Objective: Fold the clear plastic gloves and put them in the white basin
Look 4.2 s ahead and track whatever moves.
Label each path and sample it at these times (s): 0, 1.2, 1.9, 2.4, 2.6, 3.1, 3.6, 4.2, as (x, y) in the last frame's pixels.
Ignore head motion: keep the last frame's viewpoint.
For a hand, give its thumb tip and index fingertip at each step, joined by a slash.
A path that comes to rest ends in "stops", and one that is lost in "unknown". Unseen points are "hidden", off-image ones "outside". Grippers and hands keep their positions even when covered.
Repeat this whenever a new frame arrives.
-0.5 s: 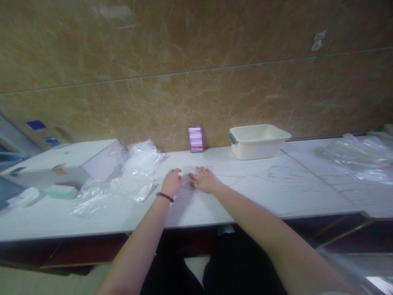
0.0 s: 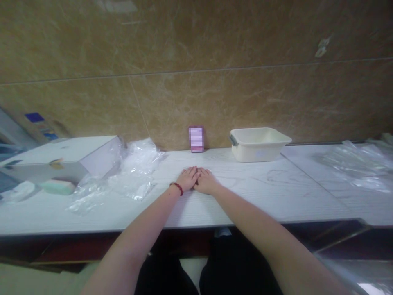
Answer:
left hand: (198, 174)/(197, 167) (202, 193)/(202, 178) (188, 168)/(195, 168) (186, 171)/(192, 170) (184, 170)/(190, 168) (184, 173)/(189, 166) (184, 172)/(187, 168) (181, 167)/(183, 168)
right hand: (192, 184)/(194, 170) (206, 190)/(208, 192) (214, 153)/(203, 159) (204, 163)/(201, 170) (202, 171)/(200, 172) (202, 172)/(200, 171) (204, 169)/(203, 168) (206, 168)/(207, 167)

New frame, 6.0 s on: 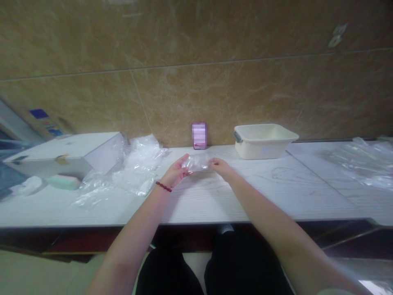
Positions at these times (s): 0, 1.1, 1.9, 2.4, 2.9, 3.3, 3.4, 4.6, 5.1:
clear plastic glove: (198, 162) (190, 183) (200, 181) (196, 180) (202, 164) (215, 151) (226, 131) hidden hidden
left hand: (190, 169)/(188, 155) (187, 180)/(192, 173) (188, 180)/(186, 176) (189, 171)/(189, 170) (197, 161)/(195, 154) (195, 160)/(193, 156) (193, 161)/(191, 157) (191, 165)/(190, 164) (192, 165)/(191, 165)
right hand: (207, 166)/(208, 166) (194, 189)/(194, 178) (209, 180)/(210, 172) (198, 176)/(198, 174) (207, 165)/(208, 166) (221, 149)/(220, 151) (232, 134)/(231, 136) unknown

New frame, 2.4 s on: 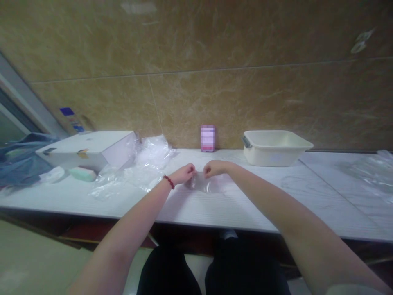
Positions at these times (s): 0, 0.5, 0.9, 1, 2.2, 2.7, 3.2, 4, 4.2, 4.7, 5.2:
clear plastic glove: (203, 182) (210, 167) (223, 155) (235, 136) hidden hidden hidden hidden hidden hidden hidden
left hand: (196, 173)/(197, 172) (205, 163)/(203, 156) (203, 163)/(201, 158) (201, 163)/(199, 159) (198, 166)/(198, 166) (199, 167)/(199, 167) (199, 168)/(199, 168) (199, 169)/(199, 168) (199, 169)/(199, 169) (197, 170)/(199, 169) (189, 176)/(191, 174)
right hand: (205, 179)/(205, 177) (215, 168)/(215, 169) (229, 153)/(228, 155) (242, 139)/(240, 141) unknown

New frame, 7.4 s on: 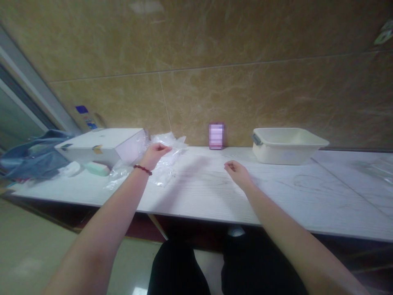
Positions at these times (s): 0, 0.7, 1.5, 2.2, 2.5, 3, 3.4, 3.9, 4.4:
clear plastic glove: (167, 162) (198, 170) (206, 172) (203, 164) (203, 164) (214, 167) (220, 166) (222, 162) (222, 159)
left hand: (172, 149)/(169, 151) (198, 157)/(197, 155) (191, 149)/(193, 148) (191, 140)/(189, 140) (198, 138)/(197, 138) (205, 154)/(202, 147) (204, 158)/(201, 157) (209, 149)/(204, 148) (202, 153)/(203, 149)
right hand: (226, 166)/(225, 166) (210, 158)/(208, 160) (223, 164)/(219, 160) (233, 161)/(232, 165) (228, 153)/(231, 149) (217, 140)/(219, 143) (226, 137)/(224, 140) (228, 135)/(224, 136) (228, 133)/(226, 134)

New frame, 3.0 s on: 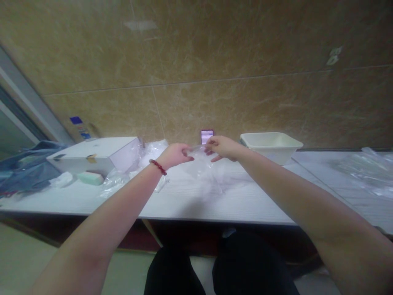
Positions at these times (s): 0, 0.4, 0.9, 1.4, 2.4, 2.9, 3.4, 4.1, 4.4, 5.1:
clear plastic glove: (203, 170) (208, 168) (210, 165) (212, 163) (208, 167) (208, 176) (204, 176) (207, 174) (205, 176) (209, 180)
left hand: (194, 159)/(192, 152) (194, 162)/(192, 161) (198, 154)/(195, 153) (193, 158)/(194, 154) (195, 176)/(197, 174) (216, 201)/(217, 191) (226, 209)/(225, 193) (227, 209)/(225, 195) (230, 208)/(228, 195) (207, 182)/(211, 174)
right hand: (204, 146)/(206, 148) (212, 143)/(211, 145) (214, 141)/(212, 142) (216, 138)/(214, 139) (220, 178)/(215, 177) (222, 190)/(214, 181) (213, 176)/(208, 168) (224, 158)/(225, 154) (220, 170)/(218, 166) (211, 198)/(212, 184)

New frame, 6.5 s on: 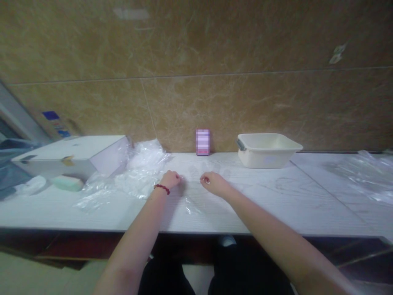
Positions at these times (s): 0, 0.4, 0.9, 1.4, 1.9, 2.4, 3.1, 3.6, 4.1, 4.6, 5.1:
clear plastic glove: (195, 185) (192, 188) (193, 187) (193, 187) (195, 187) (196, 187) (204, 182) (213, 179) (218, 177) stops
left hand: (181, 179)/(179, 181) (188, 179)/(185, 176) (188, 190)/(187, 181) (185, 187)/(188, 182) (188, 191)/(191, 184) (188, 193)/(191, 184) (187, 183)/(189, 177) (206, 183)/(208, 179) (219, 186)/(221, 181) (218, 176)/(218, 172) (216, 169)/(216, 174)
right hand: (202, 182)/(201, 182) (189, 181)/(185, 177) (191, 181)/(188, 179) (199, 187)/(197, 188) (202, 190)/(199, 191) (207, 188)/(202, 190) (223, 168)/(222, 167) (229, 171)/(229, 172) (230, 171)/(231, 170) (227, 170)/(226, 168) (218, 175)/(217, 168)

